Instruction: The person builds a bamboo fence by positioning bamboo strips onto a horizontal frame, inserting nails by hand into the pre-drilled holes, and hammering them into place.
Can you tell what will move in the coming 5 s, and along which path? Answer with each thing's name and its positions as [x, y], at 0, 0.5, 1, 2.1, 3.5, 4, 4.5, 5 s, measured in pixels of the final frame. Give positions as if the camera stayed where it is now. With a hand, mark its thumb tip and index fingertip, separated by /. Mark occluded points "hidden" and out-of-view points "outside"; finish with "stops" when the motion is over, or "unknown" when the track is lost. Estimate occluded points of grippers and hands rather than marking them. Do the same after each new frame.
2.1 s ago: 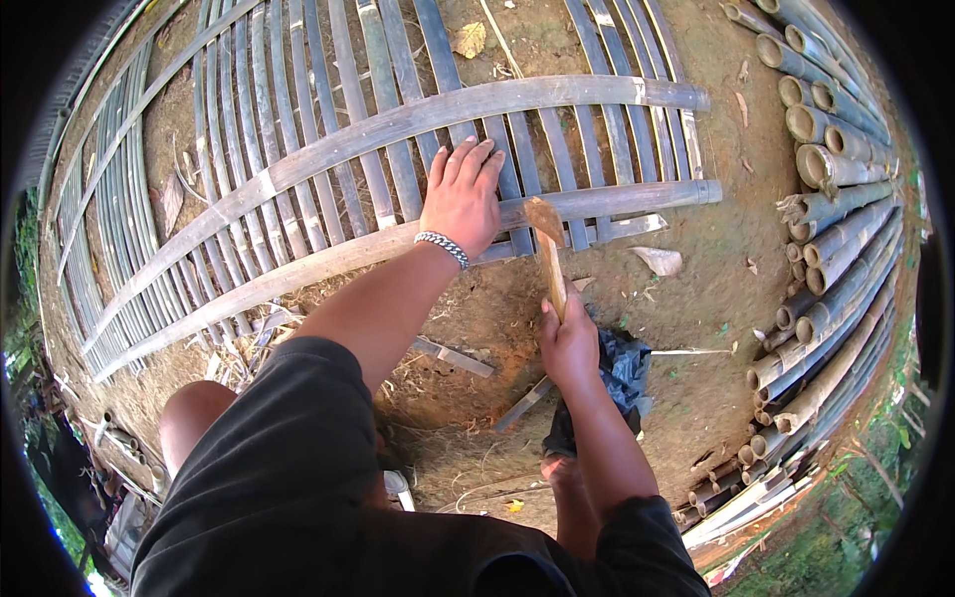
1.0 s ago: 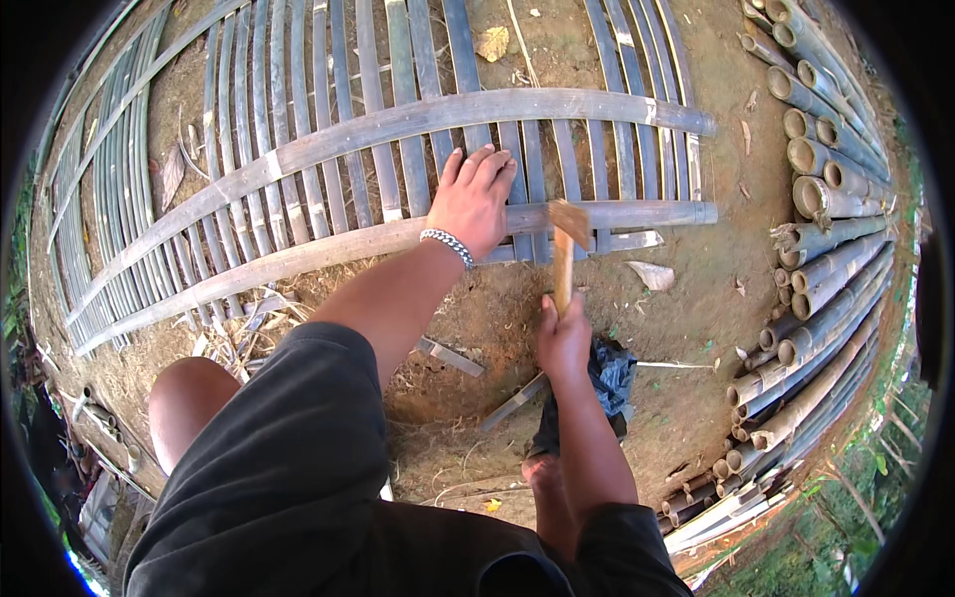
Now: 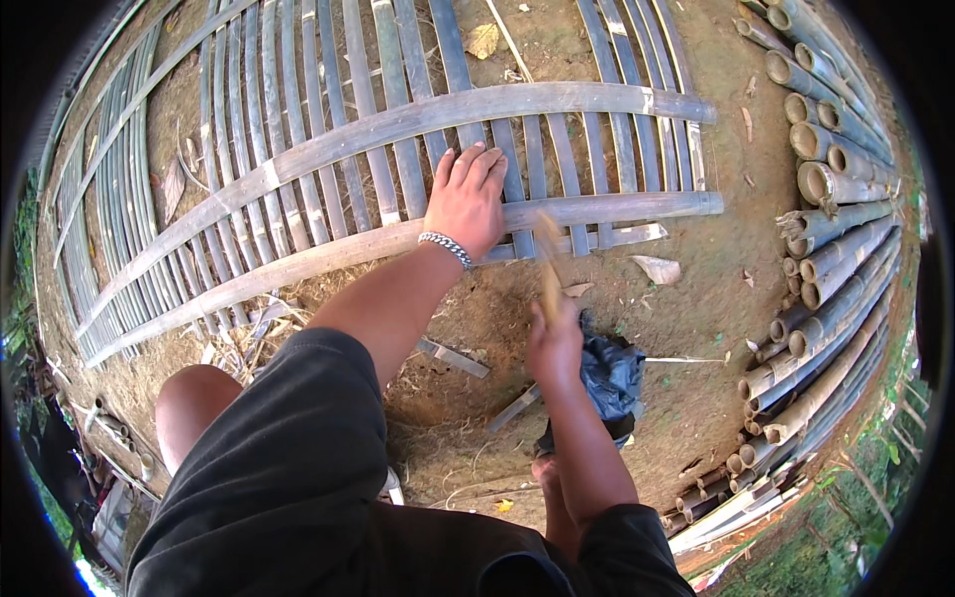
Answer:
wooden-handled hatchet: [549, 269] [550, 265] [608, 362] [722, 291] [712, 306] stops
black plastic bag: [609, 385] [609, 385] [609, 385] [609, 385] [618, 403] [621, 435] [611, 417] [592, 410]
small metal nail: hidden hidden hidden hidden hidden [629, 393] [610, 366] [511, 197]
left hand: [491, 193]/[501, 159] [485, 195]/[496, 158] [485, 191]/[496, 153] [476, 191]/[487, 150] [593, 394]/[591, 347] [615, 408]/[619, 384] [602, 372]/[601, 357] [515, 196]/[506, 197]
right hand: [535, 307]/[551, 301] [534, 311]/[549, 304] [539, 313]/[554, 303] [687, 302]/[693, 297] [600, 378]/[592, 373] [631, 398]/[633, 390] [617, 380]/[619, 356] [602, 361]/[608, 346]

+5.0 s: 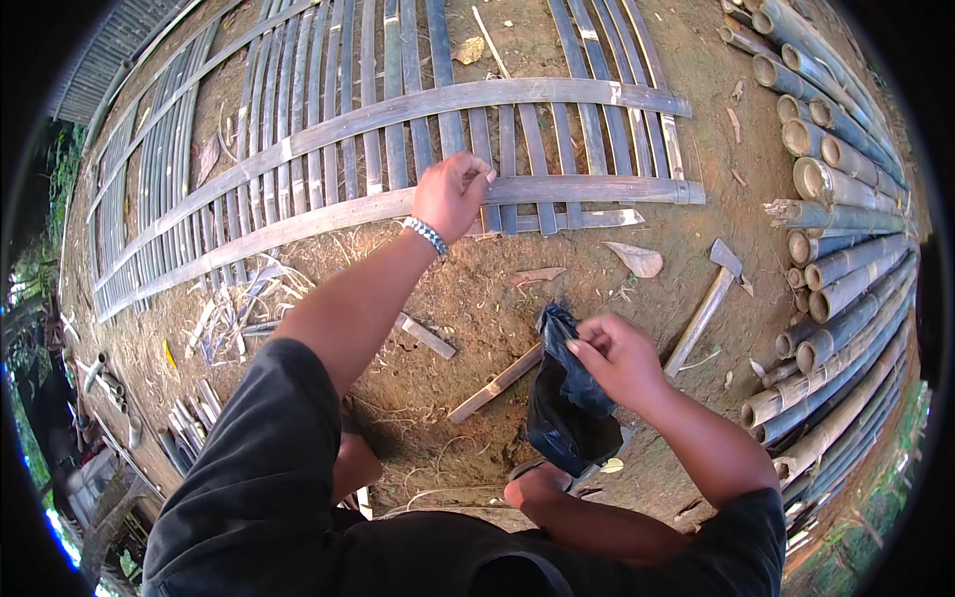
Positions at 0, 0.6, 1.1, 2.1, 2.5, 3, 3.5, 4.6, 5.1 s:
wooden-handled hatchet: [704, 307] [704, 307] [704, 307] [704, 307] [704, 307] [704, 307] [704, 307] [716, 300] [557, 244]
small metal nail: [486, 178] hidden hidden [500, 174] [519, 185] [519, 190] stops
left hand: [489, 177]/[482, 178] [496, 171]/[497, 162] [497, 171]/[495, 165] [499, 175]/[498, 167] [516, 188]/[514, 185] stops
right hand: [572, 347]/[580, 332] [510, 244]/[512, 220] [518, 241]/[521, 218] [519, 241]/[521, 218] [520, 241]/[521, 219] [521, 241]/[524, 218] [575, 234]/[586, 216] [684, 341]/[699, 333] [536, 317]/[561, 285]

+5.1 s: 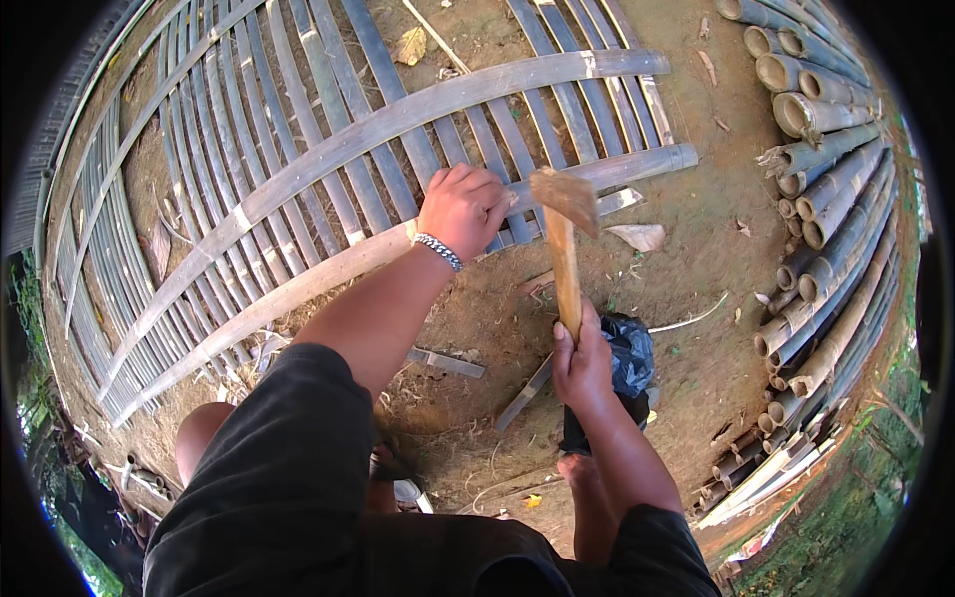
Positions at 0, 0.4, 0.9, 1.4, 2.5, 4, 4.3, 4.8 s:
wooden-handled hatchet: [564, 254] [563, 248] [560, 249] [558, 242] [555, 260] [558, 268] [563, 258] [562, 183]
left hand: [503, 201]/[501, 196] [500, 201]/[498, 196] [501, 203]/[498, 201] [480, 184]/[490, 153] [482, 189]/[485, 151] [483, 187]/[482, 150] [477, 187]/[483, 149] [465, 183]/[485, 155]
right hand: [557, 326]/[573, 288] [558, 317]/[574, 281] [564, 320]/[578, 286] [549, 322]/[567, 281] [546, 327]/[561, 286] [549, 321]/[561, 287] [545, 317]/[558, 295] [502, 233]/[528, 235]

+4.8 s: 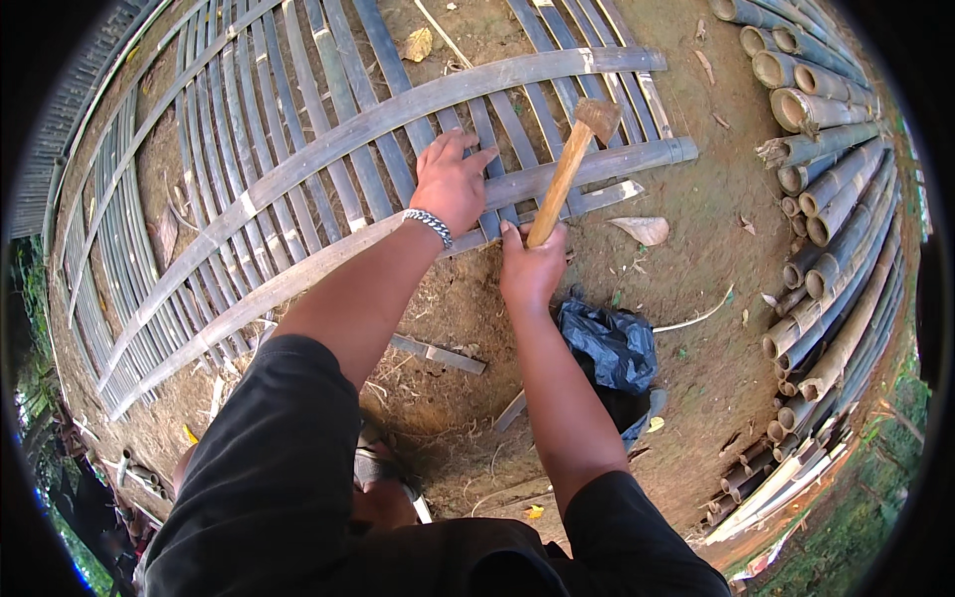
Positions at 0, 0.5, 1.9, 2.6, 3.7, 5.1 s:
wooden-handled hatchet: [566, 173] [588, 177] [572, 180] [571, 198] [561, 178] [557, 178]
left hand: [470, 175]/[490, 148] [478, 179]/[503, 153] [489, 190]/[505, 160] [503, 202]/[508, 168] [498, 188]/[506, 161] [490, 181]/[504, 155]
right hand: [506, 225]/[533, 228] [522, 225]/[545, 228] [520, 236]/[550, 228] [523, 255]/[551, 246] [525, 239]/[549, 227] [518, 235]/[543, 222]

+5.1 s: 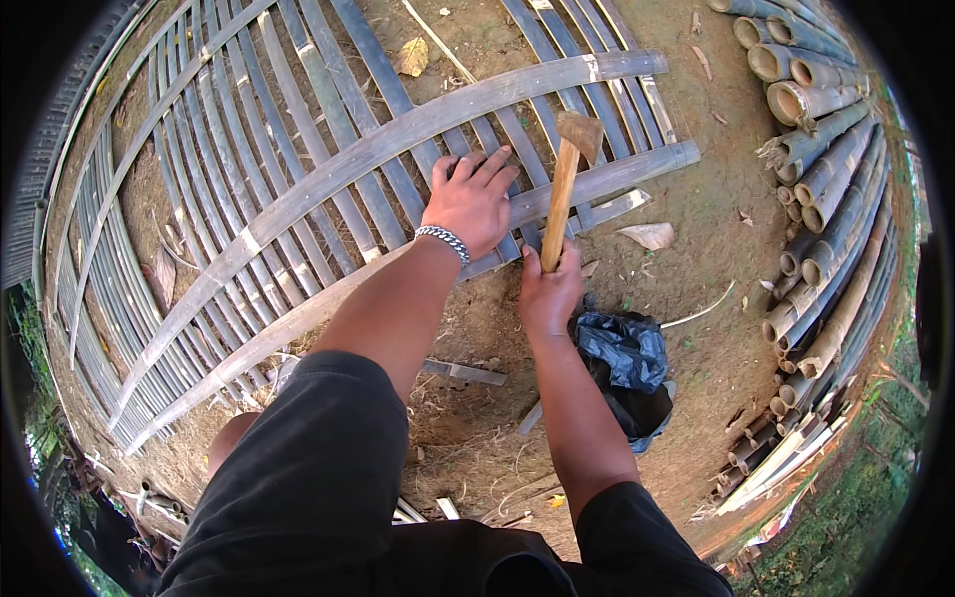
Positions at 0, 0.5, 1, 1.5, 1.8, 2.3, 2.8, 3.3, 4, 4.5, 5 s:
wooden-handled hatchet: [564, 190] [567, 189] [559, 250] [562, 252] [567, 255] [574, 258] [549, 264] [661, 275] [689, 287] [693, 299] [693, 299]
left hand: [499, 198]/[510, 170] [498, 196]/[508, 166] [498, 199]/[508, 163] [497, 197]/[506, 164] [499, 199]/[507, 166] [494, 194]/[506, 161] [492, 194]/[504, 157] [492, 191]/[499, 149] [476, 183]/[482, 145] [485, 178]/[487, 148] [480, 177]/[477, 153]
right hand: [529, 250]/[552, 235] [531, 249]/[554, 235] [540, 311]/[556, 294] [552, 323]/[566, 296] [555, 321]/[569, 298] [553, 326]/[568, 313] [548, 323]/[564, 316] [618, 353]/[627, 339] [667, 326]/[692, 309] [620, 318]/[619, 306] [614, 371]/[613, 359]

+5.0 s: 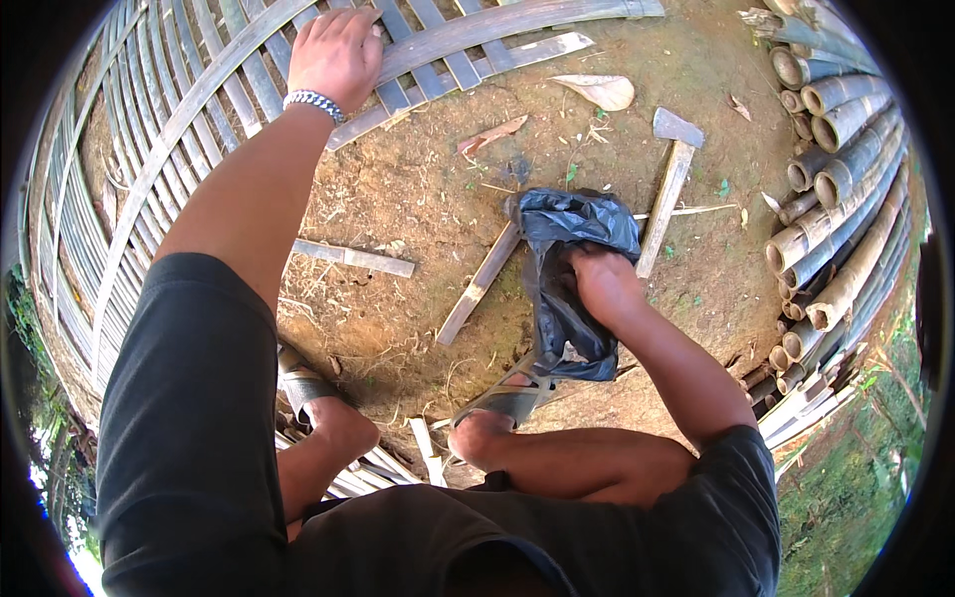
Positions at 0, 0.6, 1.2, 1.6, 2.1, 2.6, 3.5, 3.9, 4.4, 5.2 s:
wooden-handled hatchet: [667, 191] [667, 191] [667, 191] [667, 191] [667, 191] [667, 191] [667, 191] [667, 191] [673, 193] [509, 67]
black plastic bag: [573, 284] [575, 277] [550, 279] stops
small metal nail: hidden hidden [519, 87] [499, 78] [492, 78] [485, 79] [454, 41] [452, 40] [456, 39] [457, 30]
left hand: [372, 35]/[372, 13] [402, 26]/[417, 1] [402, 17]/outside [416, 23]/outside [426, 25]/[422, 3] [416, 24]/[418, 5] [446, 48]/[446, 39] [444, 44]/[443, 42] stops
right hand: [572, 277]/[571, 262] [581, 270]/[584, 265] [527, 73]/[529, 64] [500, 82]/[500, 74] [480, 105]/[491, 86] [485, 86]/[488, 69] [471, 43]/[462, 38] [525, 65]/[519, 42] [651, 239]/[679, 214] [531, 158]/[550, 107]

